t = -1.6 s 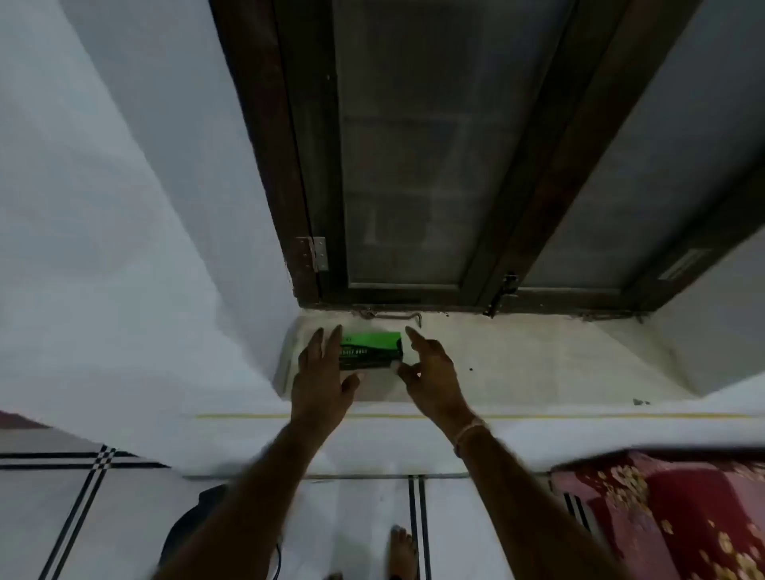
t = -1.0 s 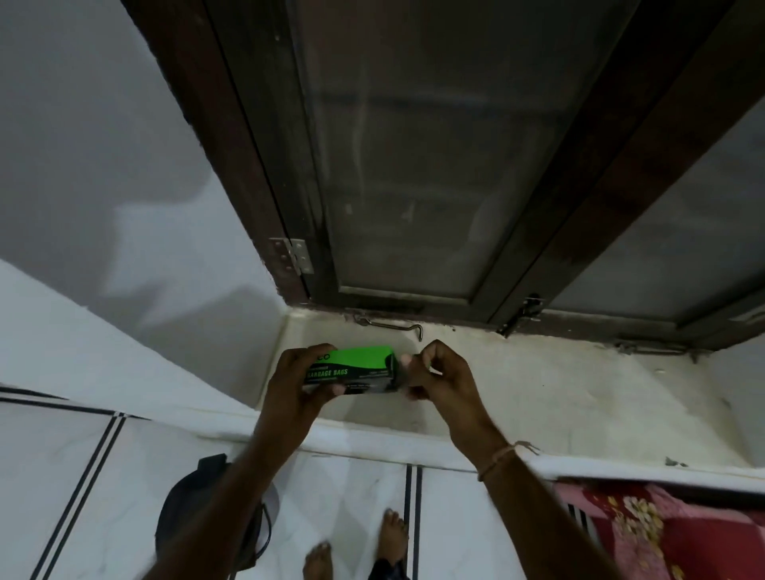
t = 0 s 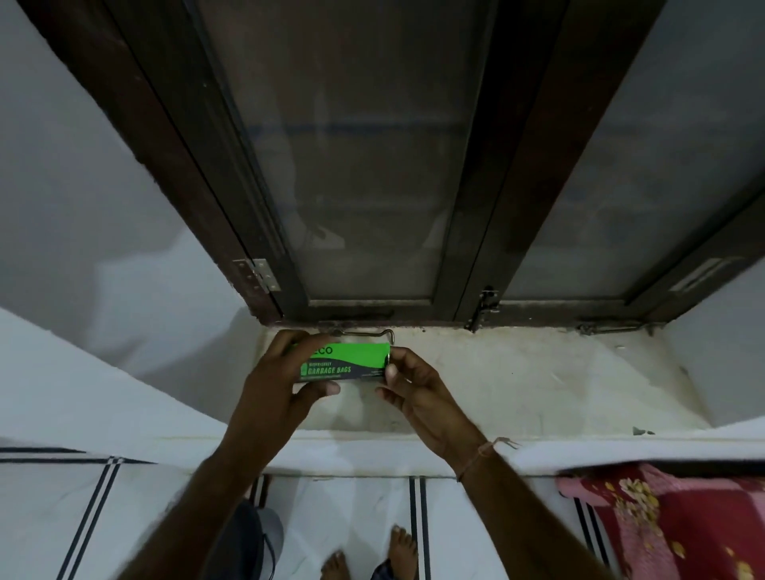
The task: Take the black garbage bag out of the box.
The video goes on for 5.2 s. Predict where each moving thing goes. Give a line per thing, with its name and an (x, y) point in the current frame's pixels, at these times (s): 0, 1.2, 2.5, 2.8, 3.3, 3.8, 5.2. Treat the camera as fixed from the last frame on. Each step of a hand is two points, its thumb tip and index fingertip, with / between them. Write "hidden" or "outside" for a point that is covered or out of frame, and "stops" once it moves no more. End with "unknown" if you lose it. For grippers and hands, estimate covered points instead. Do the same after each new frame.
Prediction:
green and black garbage bag box: (342, 361) (310, 372) stops
roll of black garbage bags: hidden (345, 383) (321, 423) (318, 438) (313, 440) (307, 434) (320, 429)
left hand: (336, 382)/(329, 340) (340, 371)/(352, 361) (320, 386)/(343, 379) (312, 386)/(344, 384) (302, 388)/(340, 390) (303, 390)/(339, 389) (304, 384)/(345, 386)
right hand: (387, 366)/(376, 353) (355, 377)/(356, 383) (376, 376)/(362, 379) (352, 383)/(348, 387) (338, 386)/(336, 396) (351, 376)/(341, 387) (361, 386)/(354, 385)

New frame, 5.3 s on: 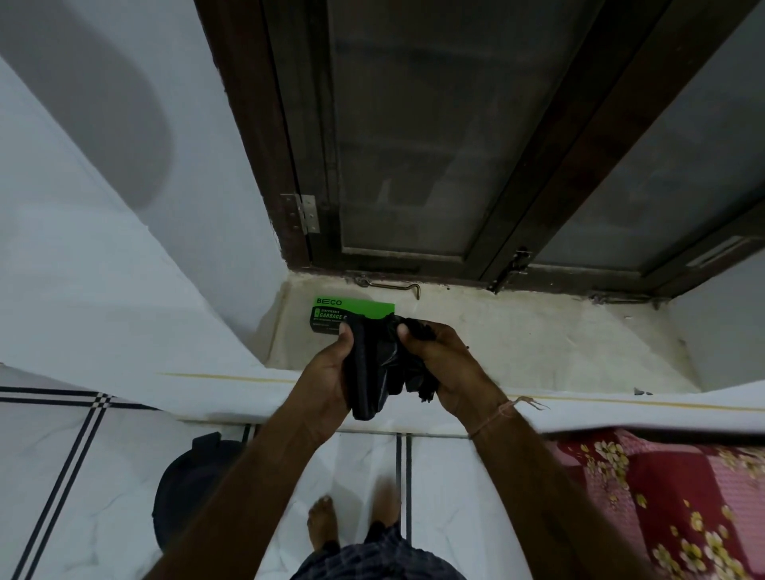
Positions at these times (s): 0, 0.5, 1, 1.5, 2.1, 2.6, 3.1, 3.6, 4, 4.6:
roll of black garbage bags: (359, 368) (354, 370) (358, 372) (356, 372) (360, 374) (353, 366) (352, 363) (370, 365) (381, 337) (427, 330)
black garbage bag: hidden (414, 363) (411, 368) (410, 367) (406, 371) (402, 365) (411, 362) (434, 373) (440, 384) (478, 370)
left hand: (347, 325)/(380, 330) (346, 327)/(377, 334) (351, 330)/(382, 334) (352, 334)/(379, 335) (342, 333)/(380, 337) (325, 326)/(360, 324) (327, 328)/(362, 329) (348, 329)/(376, 334) (372, 318)/(374, 318) (371, 341)/(346, 289)
right hand: (399, 329)/(387, 329) (400, 326)/(392, 336) (386, 337)/(377, 334) (396, 332)/(383, 334) (390, 334)/(385, 347) (394, 323)/(388, 339) (415, 320)/(401, 333) (441, 312)/(393, 340) (401, 354)/(398, 339) (461, 333)/(452, 327)

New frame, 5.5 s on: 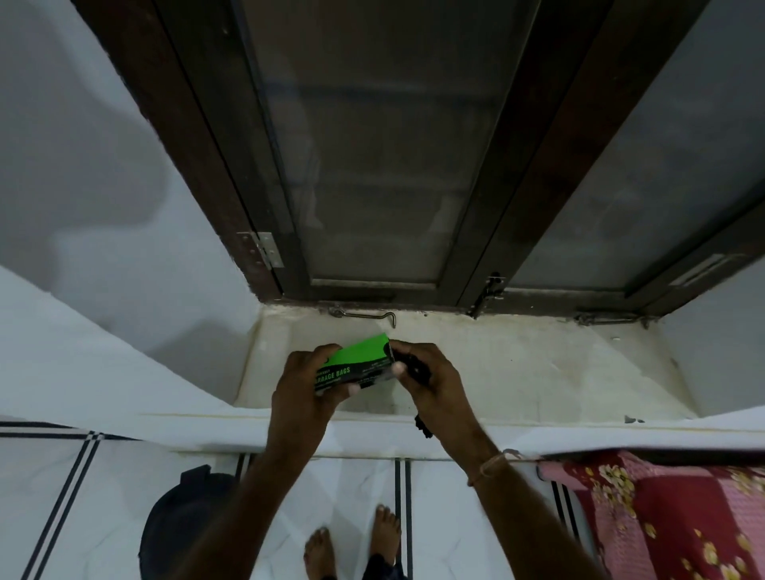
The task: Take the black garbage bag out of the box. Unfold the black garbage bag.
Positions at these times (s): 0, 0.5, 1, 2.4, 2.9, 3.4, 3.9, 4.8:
green and black garbage bag box: (353, 365) (342, 364) (340, 366) (328, 357) stops
black garbage bag: (418, 377) (429, 367) (420, 378) (393, 383) (350, 432) outside outside outside
left hand: (353, 385)/(336, 349) (339, 386)/(322, 348) (335, 390)/(321, 351) (322, 377)/(315, 337) (344, 421)/(340, 422) outside outside outside
right hand: (398, 362)/(397, 344) (404, 363)/(405, 342) (391, 375)/(390, 352) (369, 378)/(373, 349) (367, 371)/(325, 385) outside outside outside

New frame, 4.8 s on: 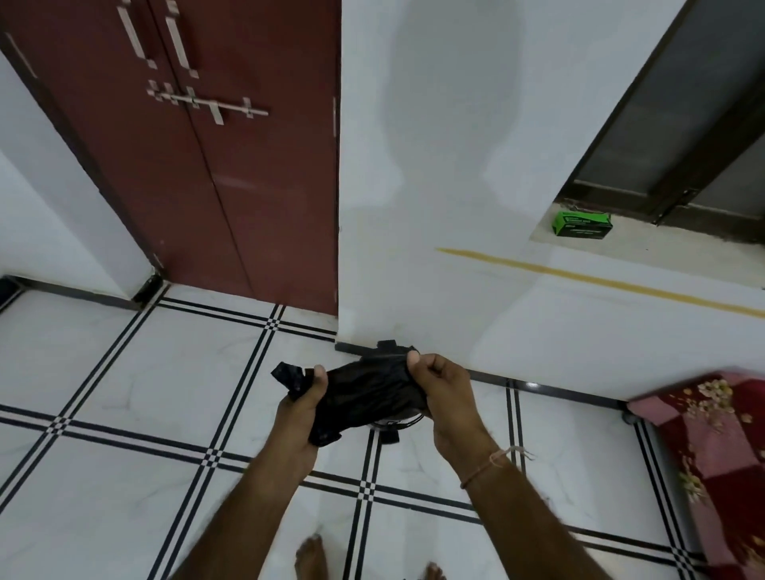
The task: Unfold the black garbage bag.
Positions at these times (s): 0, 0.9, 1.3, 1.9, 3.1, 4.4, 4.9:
black garbage bag: (361, 395) (378, 378) (374, 359) (384, 356) (404, 357) (376, 358) (424, 209)
left hand: (326, 366)/(339, 378) (366, 339)/(364, 347) (357, 321)/(374, 320) (372, 314)/(384, 325) (399, 325)/(399, 327) (268, 349)/(276, 337) (346, 239)/(365, 245)
right hand: (407, 355)/(406, 374) (386, 305)/(396, 309) (405, 313)/(380, 325) (378, 333)/(390, 348) (429, 293)/(436, 307) (469, 328)/(448, 340) (430, 252)/(423, 239)

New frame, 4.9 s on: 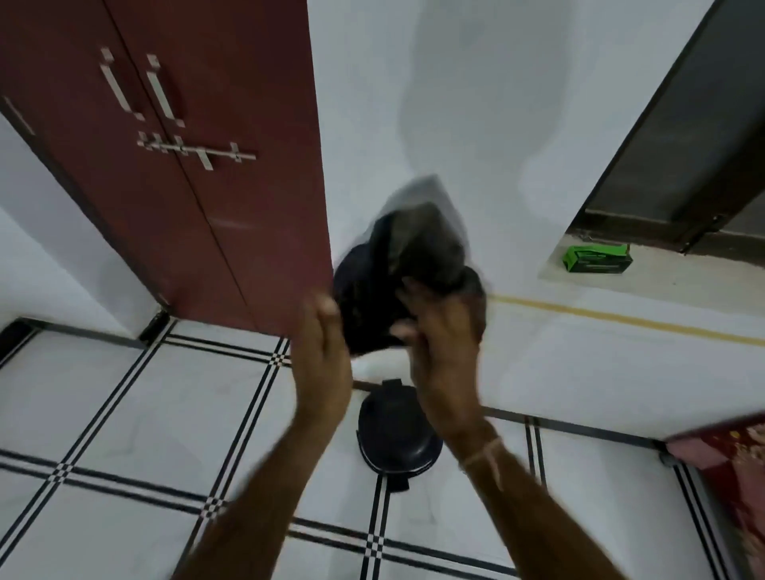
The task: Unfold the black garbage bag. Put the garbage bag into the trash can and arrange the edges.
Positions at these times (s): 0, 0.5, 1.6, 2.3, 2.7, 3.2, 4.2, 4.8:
black garbage bag: (404, 273) (371, 437) (416, 411) (403, 427) stops
left hand: (316, 310)/(340, 314) (262, 427)/(286, 436) (363, 411)/(383, 421) (356, 417)/(370, 421) (335, 407)/(342, 418) (343, 402)/(360, 399) (374, 394)/(375, 407) (367, 403)/(372, 396)
right hand: (411, 325)/(403, 307) (460, 399)/(445, 396) (462, 388)/(456, 384) (446, 418)/(439, 426) (445, 409)/(440, 414) (458, 421)/(457, 419) (408, 399)/(409, 405) (429, 404)/(423, 399)

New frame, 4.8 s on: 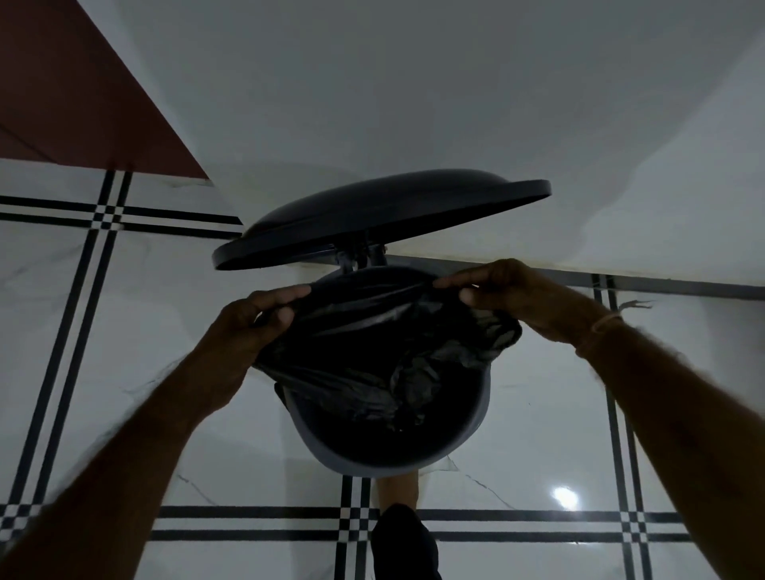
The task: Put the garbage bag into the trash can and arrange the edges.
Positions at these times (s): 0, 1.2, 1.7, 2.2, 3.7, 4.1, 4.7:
black garbage bag: (385, 353) (385, 348) (382, 358) (383, 361) (383, 362) (394, 360) (398, 362)
left hand: (291, 313)/(306, 291) (262, 373)/(267, 377) (251, 389)/(272, 399) (275, 437)/(300, 433) (275, 321)/(306, 332) (276, 319)/(296, 341) (270, 321)/(307, 354)
right hand: (464, 296)/(442, 283) (506, 366)/(495, 388) (505, 391)/(501, 392) (492, 391)/(478, 397) (479, 281)/(477, 285) (337, 380)/(349, 342) (374, 377)/(379, 359)

